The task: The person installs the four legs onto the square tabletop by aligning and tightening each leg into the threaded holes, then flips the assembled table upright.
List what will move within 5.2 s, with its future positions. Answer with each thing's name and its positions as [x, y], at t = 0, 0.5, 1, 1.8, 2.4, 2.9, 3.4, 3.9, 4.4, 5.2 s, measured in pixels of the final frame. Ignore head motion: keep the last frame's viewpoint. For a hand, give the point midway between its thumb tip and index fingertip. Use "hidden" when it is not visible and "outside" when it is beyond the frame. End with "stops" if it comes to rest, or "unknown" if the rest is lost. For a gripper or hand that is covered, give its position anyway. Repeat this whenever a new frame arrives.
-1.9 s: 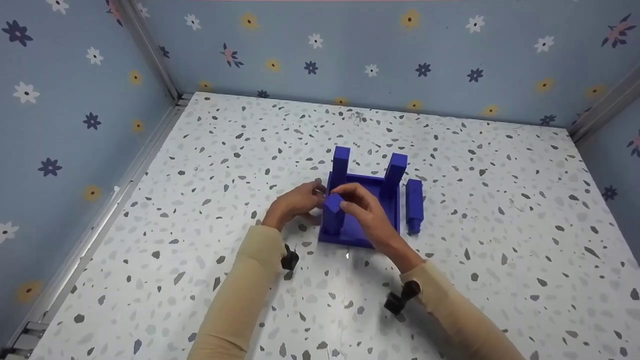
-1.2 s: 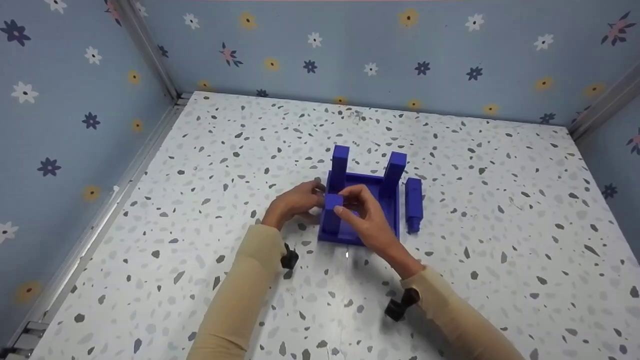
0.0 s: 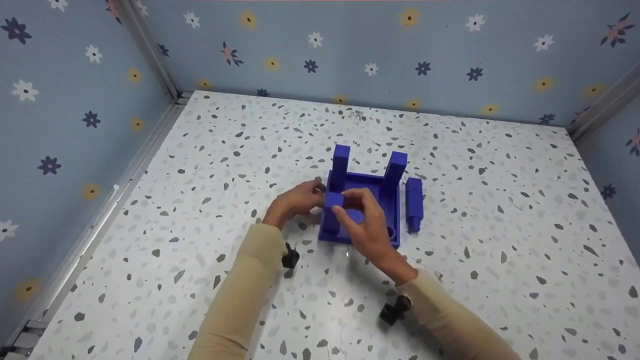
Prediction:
right hand: [331, 197] [331, 198] [331, 197] [332, 198] [345, 192] [386, 173] [411, 168] [420, 172] [419, 177] [412, 186]

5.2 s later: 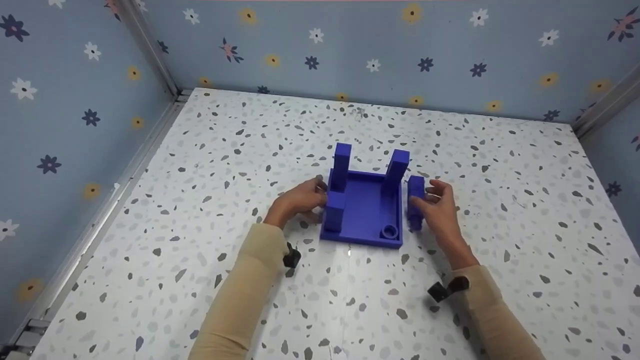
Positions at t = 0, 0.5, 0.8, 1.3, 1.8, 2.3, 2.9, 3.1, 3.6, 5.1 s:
blue square table leg: [416, 202] [416, 202] [417, 201] [422, 200] [423, 199] [422, 198] [415, 200] [413, 201] [405, 206] [399, 217]
right hand: [415, 184] [411, 188] [416, 188] [423, 188] [419, 187] [420, 183] [412, 189] [410, 191] [403, 196] [396, 211]

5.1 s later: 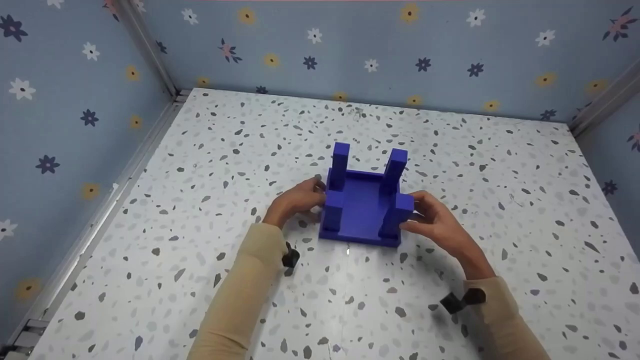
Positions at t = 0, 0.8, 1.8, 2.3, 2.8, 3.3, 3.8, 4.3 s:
right hand: [394, 209] [396, 193] [392, 196] [393, 196] [393, 195] [400, 189] [393, 191] [391, 194]

